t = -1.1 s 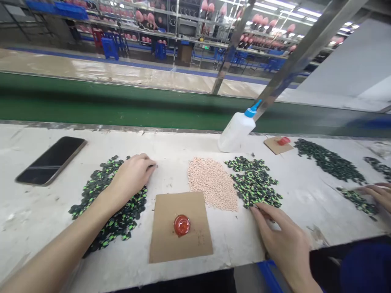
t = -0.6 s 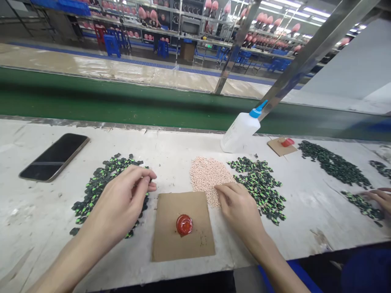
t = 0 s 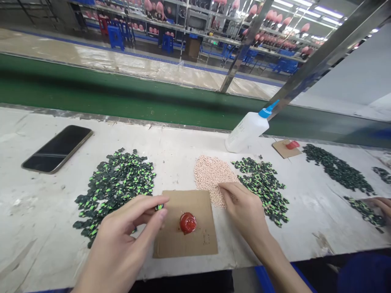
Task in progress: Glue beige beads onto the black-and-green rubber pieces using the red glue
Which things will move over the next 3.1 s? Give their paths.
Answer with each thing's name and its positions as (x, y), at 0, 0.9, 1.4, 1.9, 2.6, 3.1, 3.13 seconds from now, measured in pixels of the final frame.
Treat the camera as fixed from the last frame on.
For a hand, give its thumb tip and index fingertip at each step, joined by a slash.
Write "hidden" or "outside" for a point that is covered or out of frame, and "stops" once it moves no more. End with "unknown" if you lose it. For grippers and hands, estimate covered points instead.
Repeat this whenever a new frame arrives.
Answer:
black-and-green rubber piece: (159, 208) hidden hidden hidden (172, 231) (193, 244) (196, 245)
beige bead: hidden hidden (207, 252) (203, 241) (198, 230) (212, 241) (213, 243)
left hand: (160, 212)/(168, 209) (197, 240)/(215, 245) (203, 251)/(206, 258) (182, 251)/(191, 250) (168, 232)/(175, 229) (193, 246)/(193, 238) (197, 248)/(196, 241)
right hand: (225, 189)/(216, 190) (218, 235)/(223, 219) (212, 252)/(209, 254) unknown

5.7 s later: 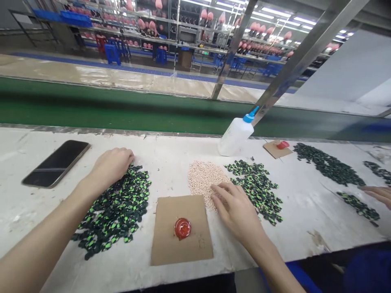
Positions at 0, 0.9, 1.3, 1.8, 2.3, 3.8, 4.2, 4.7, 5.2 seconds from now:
beige bead: hidden hidden hidden (202, 248) hidden (199, 254) (196, 258) hidden hidden
right hand: (216, 195)/(209, 190) (213, 225)/(215, 224) (202, 245)/(210, 229) (203, 243)/(202, 240) unknown

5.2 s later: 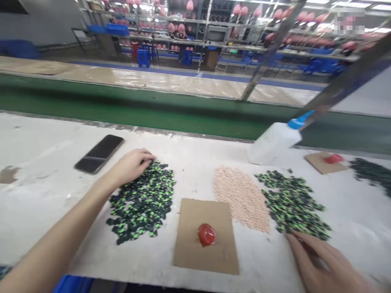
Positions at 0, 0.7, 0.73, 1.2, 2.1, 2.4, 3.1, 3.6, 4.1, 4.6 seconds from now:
black-and-green rubber piece: hidden (161, 168) (162, 173) hidden hidden hidden hidden hidden hidden (214, 250)
beige bead: hidden hidden hidden hidden (243, 246) (237, 255) (227, 255) (220, 240) (217, 242) (233, 252)
left hand: (156, 160)/(157, 154) (159, 166)/(161, 170) (161, 171)/(163, 175) (182, 217)/(191, 228) (226, 239)/(242, 246) (228, 249)/(244, 263) (212, 250)/(225, 263) (194, 243)/(201, 243) (193, 242)/(201, 239) (211, 252)/(214, 242)

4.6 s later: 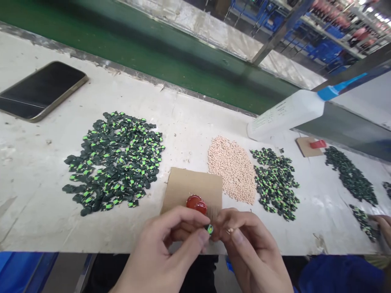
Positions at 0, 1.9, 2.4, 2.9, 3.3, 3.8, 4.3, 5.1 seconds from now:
black-and-green rubber piece: (210, 230) (269, 198) hidden hidden hidden hidden hidden hidden
beige bead: hidden hidden hidden (248, 181) (241, 191) (231, 206) (219, 223) (213, 219)
right hand: (232, 229)/(229, 232) (268, 202)/(260, 194) (245, 184)/(243, 183) (248, 185)/(248, 182) (253, 216)/(251, 208) unknown

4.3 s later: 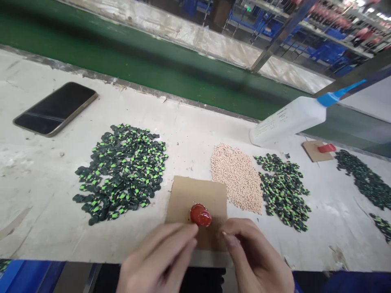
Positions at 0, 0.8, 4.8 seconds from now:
left hand: (181, 239)/(199, 235) (178, 231)/(191, 226) (203, 254)/(220, 276)
right hand: (225, 234)/(221, 240) (222, 228)/(216, 236) (224, 257)/(221, 270)

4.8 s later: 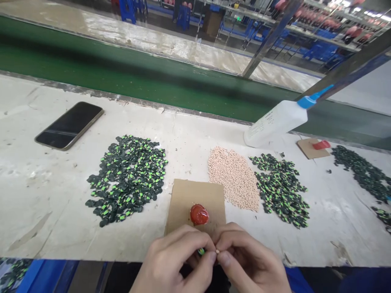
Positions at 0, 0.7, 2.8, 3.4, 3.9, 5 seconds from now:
black-and-green rubber piece: (201, 251) (176, 223) hidden hidden hidden hidden
beige bead: (218, 251) (210, 222) hidden hidden hidden hidden
left hand: (201, 247)/(216, 263) (174, 226)/(186, 217) (153, 173)/(157, 171) (156, 167)/(154, 176) (152, 181)/(159, 181) (212, 234)/(226, 244)
right hand: (218, 247)/(216, 258) (213, 222)/(207, 228) unknown

